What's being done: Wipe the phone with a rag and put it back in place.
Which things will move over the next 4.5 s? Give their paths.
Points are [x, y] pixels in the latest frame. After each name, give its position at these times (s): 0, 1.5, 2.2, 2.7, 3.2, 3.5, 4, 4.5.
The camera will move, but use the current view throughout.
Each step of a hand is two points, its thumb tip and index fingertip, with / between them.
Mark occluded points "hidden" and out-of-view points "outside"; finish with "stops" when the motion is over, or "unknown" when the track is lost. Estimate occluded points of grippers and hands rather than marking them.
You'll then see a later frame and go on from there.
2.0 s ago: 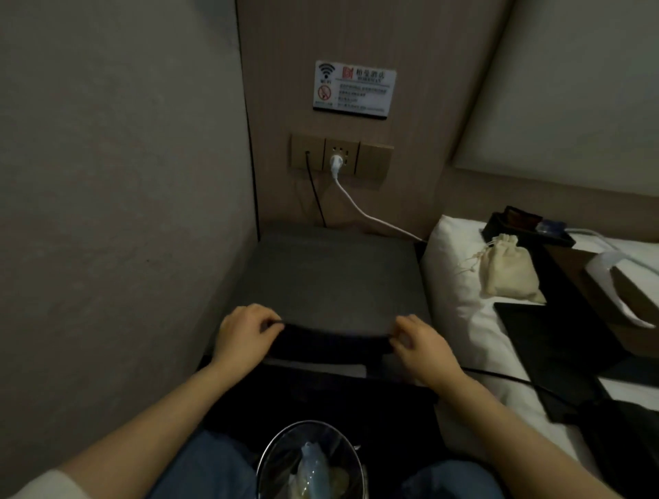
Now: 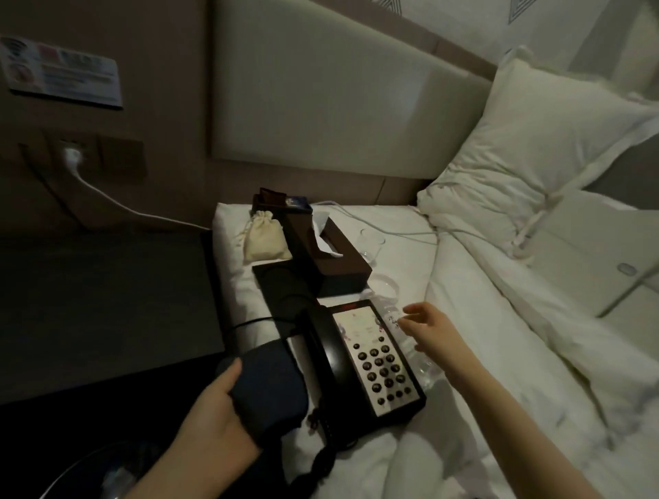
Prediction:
dark blue rag: [268, 389] [253, 335] [67, 406] outside outside outside outside outside
black desk telephone: [358, 365] [322, 370] [228, 385] [131, 472] [137, 485] outside [164, 410] [105, 187]
left hand: [240, 358]/[264, 358] [309, 341]/[299, 333] [97, 324]/[142, 342] outside outside outside outside outside
right hand: [396, 319]/[400, 310] [352, 318]/[355, 341] [237, 350]/[206, 369] [82, 468]/[41, 498] [76, 480]/outside [50, 497]/[32, 491] [141, 385]/[104, 409] [11, 23]/outside

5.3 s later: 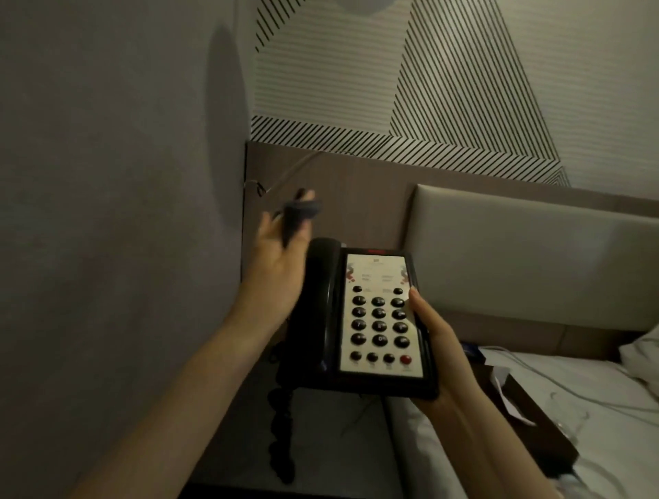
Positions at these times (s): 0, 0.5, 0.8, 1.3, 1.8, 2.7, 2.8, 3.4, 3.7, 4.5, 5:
dark blue rag: [295, 218] [334, 338] [337, 292] [384, 368] [414, 438] [297, 410] [298, 379] [351, 354] [383, 378] [392, 403] [316, 303]
black desk telephone: [358, 319] [371, 329] [349, 373] [350, 372] [372, 381] [369, 410] [373, 407] [375, 368] [403, 364] [375, 384] [380, 410]
left hand: [307, 219]/[310, 198] [353, 371]/[359, 314] [359, 295]/[341, 282] [408, 393]/[407, 349] outside/[450, 439] [330, 356]/[344, 376] [346, 387]/[338, 377] [378, 400]/[335, 313] [373, 429]/[372, 330] [374, 421]/[421, 384] [294, 278]/[308, 290]
right hand: [405, 293]/[373, 299] [411, 308]/[377, 309] [382, 344]/[354, 347] [408, 359]/[384, 353] [417, 382]/[395, 384] [410, 382]/[387, 388] [411, 384]/[384, 392] [343, 370]/[362, 340] [414, 343]/[400, 347] [420, 373]/[402, 380] [430, 402]/[420, 396]

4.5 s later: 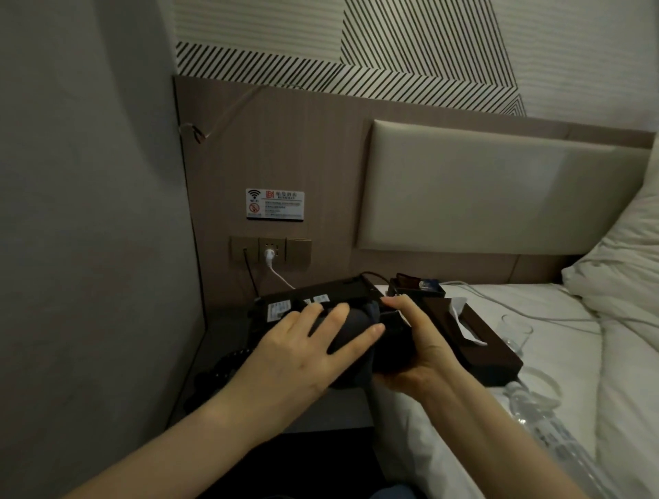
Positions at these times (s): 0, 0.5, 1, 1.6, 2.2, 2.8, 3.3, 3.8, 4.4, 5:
dark blue rag: [345, 340] [255, 247] [352, 289] [337, 279] [361, 298] [336, 334] [327, 326] [327, 326] [363, 305] [330, 327]
black desk telephone: [329, 324] [336, 348] [336, 353] [323, 353] [311, 343] [344, 343] [342, 341] [343, 319] [312, 349] [325, 337]
left hand: [329, 359]/[372, 317] [226, 221]/[244, 233] [357, 287]/[357, 271] [343, 283]/[346, 283] [381, 315]/[390, 291] [341, 359]/[360, 315] [347, 350]/[345, 315] [347, 374]/[339, 308] [371, 313]/[381, 291] [332, 418]/[335, 309]
right hand: [372, 307]/[359, 317] [382, 334]/[377, 330] [375, 332]/[361, 322] [372, 337]/[361, 326] [365, 325]/[351, 314] [387, 333]/[376, 325] [378, 330]/[371, 322] [384, 309]/[370, 311] [343, 336]/[347, 324] [362, 312]/[350, 314]

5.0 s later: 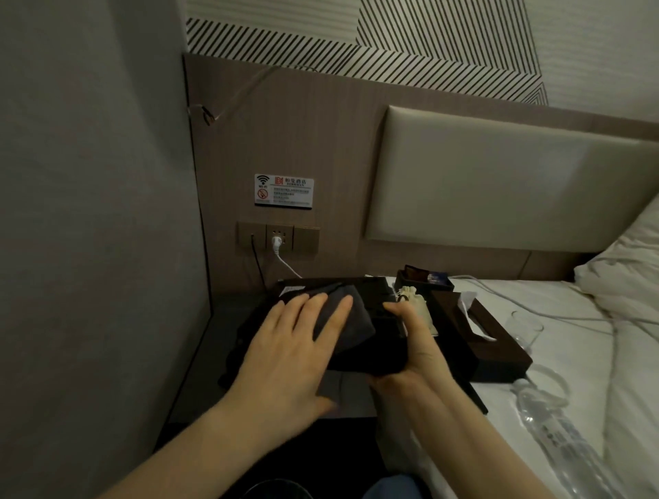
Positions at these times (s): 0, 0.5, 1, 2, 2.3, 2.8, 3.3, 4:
dark blue rag: [340, 317] [323, 283] [228, 266] [207, 288] [205, 291] [209, 293] [213, 295] [206, 290]
black desk telephone: [335, 327] [347, 295] [310, 278] [254, 272] [242, 296] [239, 306] stops
thin black telephone cord: [258, 265] [258, 265] [258, 265] [258, 265] [258, 265] [258, 265] [258, 265] [266, 282]
left hand: [340, 410]/[346, 299] [315, 327]/[308, 252] [280, 257]/[288, 264] [238, 252]/[244, 266] [230, 277]/[229, 292] [227, 286]/[221, 299] [222, 293]/[222, 296] [201, 289]/[199, 288]
right hand: [374, 303]/[360, 305] [391, 241]/[352, 263] [361, 245]/[347, 266] [282, 268]/[271, 273] [267, 295]/[256, 298] [260, 306]/[256, 302] [265, 309]/[257, 308] [279, 318]/[272, 318]

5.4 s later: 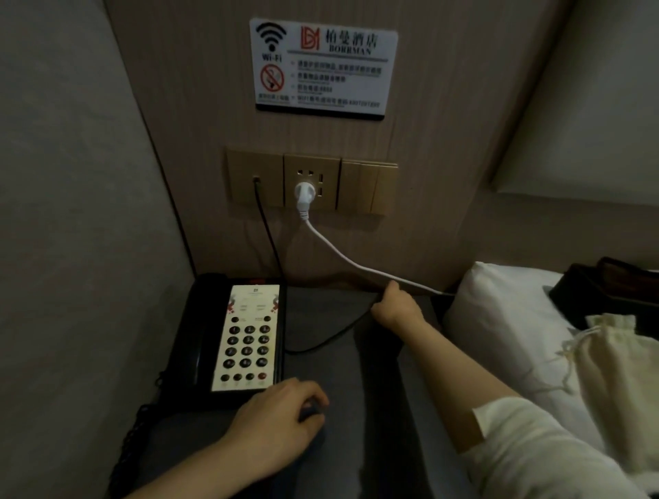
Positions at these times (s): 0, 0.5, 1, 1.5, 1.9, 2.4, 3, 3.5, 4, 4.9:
dark blue rag: [307, 417] [313, 409] [177, 328] [186, 332] [186, 337] [189, 335] [186, 333] [178, 329] [183, 319] [243, 341]
black desk telephone: [229, 340] [229, 340] [227, 342] [229, 343] [228, 344] [232, 344] [230, 344] [230, 344] [228, 345] [227, 382]
thin black telephone cord: [345, 329] [348, 326] [340, 311] [350, 298] [355, 256] [378, 267] [384, 283] [370, 282] [370, 289] [270, 234]
left hand: [325, 409]/[331, 396] [340, 346]/[329, 329] [222, 304]/[210, 324] [224, 307]/[205, 320] [223, 305]/[201, 317] [227, 306]/[205, 314] [229, 303]/[196, 307] [221, 294]/[191, 297] [223, 288]/[195, 294] [281, 265]/[270, 274]
right hand: [374, 305]/[390, 289] [346, 313]/[351, 328] [311, 333]/[301, 339] [317, 316]/[311, 318] [324, 259]/[313, 251] [347, 271]/[348, 271] [389, 302]/[391, 297] [387, 295]/[394, 275] [388, 297]/[396, 282] [395, 351]/[389, 336]

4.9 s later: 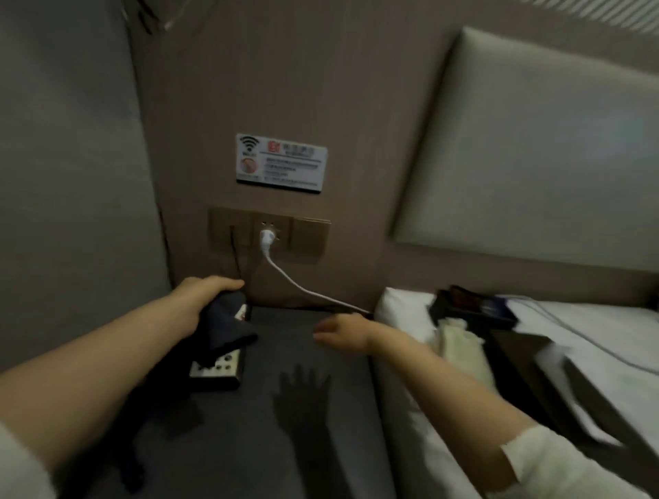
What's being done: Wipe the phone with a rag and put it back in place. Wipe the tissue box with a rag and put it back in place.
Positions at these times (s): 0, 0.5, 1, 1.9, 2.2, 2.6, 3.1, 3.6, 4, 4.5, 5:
dark blue rag: [221, 329] outside outside outside outside outside outside outside outside hidden [226, 462]
brown tissue box: [577, 412] [577, 412] [577, 412] [586, 420] [604, 414] [640, 435] outside outside outside outside outside
left hand: [247, 284]/[240, 290] outside outside outside outside outside outside outside outside unknown
right hand: [314, 336]/[314, 331] outside outside/[622, 490] [566, 467]/[587, 420] [590, 472]/[617, 439] [606, 475]/[644, 449] outside outside outside unknown

